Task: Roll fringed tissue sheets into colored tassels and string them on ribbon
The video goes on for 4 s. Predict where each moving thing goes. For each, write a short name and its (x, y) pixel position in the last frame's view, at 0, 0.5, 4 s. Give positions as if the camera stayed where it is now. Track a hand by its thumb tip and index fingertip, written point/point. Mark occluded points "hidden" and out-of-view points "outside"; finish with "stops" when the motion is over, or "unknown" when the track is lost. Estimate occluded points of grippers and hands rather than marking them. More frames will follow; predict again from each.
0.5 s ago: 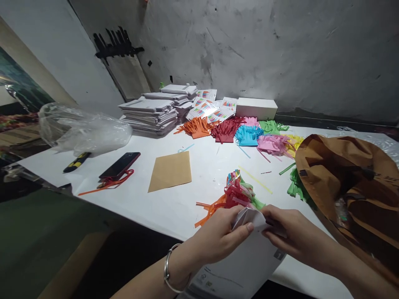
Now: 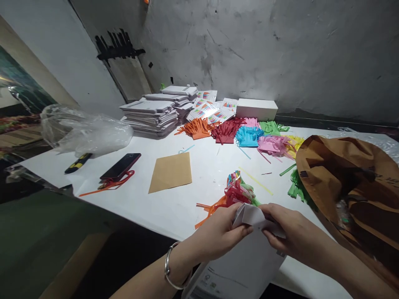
white printed packaging box: (237, 264) (239, 262) (239, 275)
right hand: (269, 231)/(254, 217) (265, 229)/(251, 210) (273, 267)/(282, 270)

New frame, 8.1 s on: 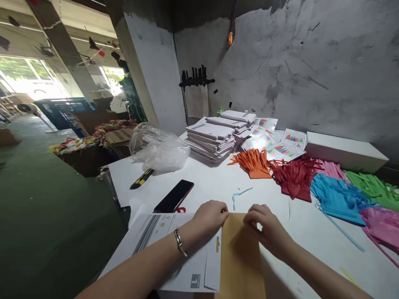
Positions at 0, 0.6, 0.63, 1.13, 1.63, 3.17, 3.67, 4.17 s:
white printed packaging box: (165, 253) hidden hidden hidden hidden outside (262, 272) outside
brown sticker sheet: (240, 256) (229, 242) stops
left hand: (226, 213)/(228, 214) outside outside unknown
right hand: (250, 220)/(249, 228) outside unknown

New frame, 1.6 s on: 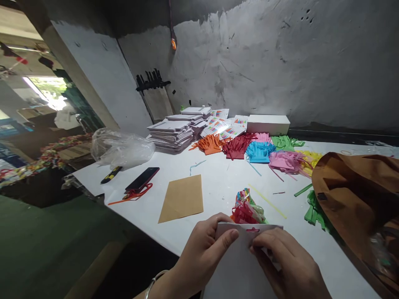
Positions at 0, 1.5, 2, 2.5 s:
white printed packaging box: (240, 270) (182, 192) (196, 197) (192, 195)
multicolored tassel bundle: (247, 211) (247, 211) (246, 232) (234, 238)
left hand: (240, 230)/(237, 242) (112, 193)/(118, 192) (205, 222)/(215, 205) (201, 208)/(207, 201)
right hand: (258, 248)/(254, 251) (221, 235)/(209, 209) (248, 230)/(242, 209) (243, 247)/(224, 234)

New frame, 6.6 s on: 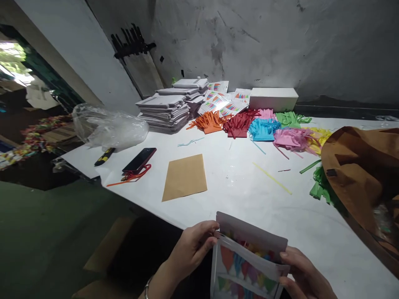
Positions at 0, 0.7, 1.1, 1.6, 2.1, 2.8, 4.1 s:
white printed packaging box: (248, 266) (250, 269) (260, 273) (264, 276) (261, 276) (261, 275) (271, 281)
left hand: (215, 239)/(219, 229) (226, 232)/(233, 233) (239, 237)/(241, 235) (241, 248)/(239, 245) (250, 253)/(245, 242) (251, 251)/(242, 245) (259, 268)/(256, 255)

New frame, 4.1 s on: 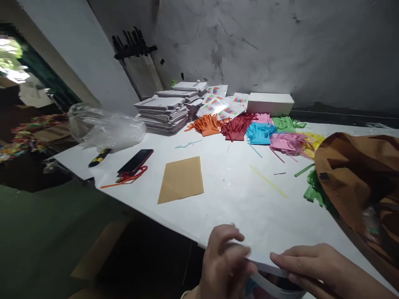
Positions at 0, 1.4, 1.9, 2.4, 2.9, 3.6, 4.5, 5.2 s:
white printed packaging box: (265, 282) (261, 273) (262, 274) (263, 275) (170, 239) (156, 194) (169, 195) (176, 198)
brown sticker sheet: (182, 179) (182, 179) (182, 179) (182, 179) (182, 179) (184, 181) (191, 182) (177, 186)
left hand: (254, 270)/(251, 257) (278, 270)/(291, 289) (282, 271)/(289, 285) (254, 260)/(260, 253) (157, 223)/(162, 227) (166, 168)/(175, 161) (181, 167)/(186, 172) (180, 184)/(186, 180)
right hand: (289, 275)/(279, 285) (308, 291)/(276, 268) outside/(280, 255) (289, 274)/(276, 257) unknown

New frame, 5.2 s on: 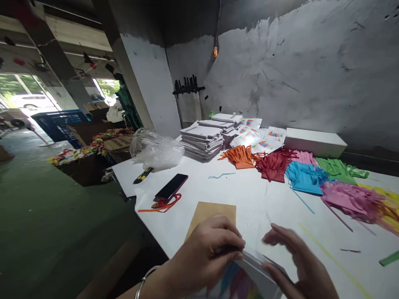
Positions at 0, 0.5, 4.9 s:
white printed packaging box: (240, 280) outside hidden
left hand: (241, 252)/(250, 251) outside outside
right hand: (275, 259)/(278, 230) outside unknown

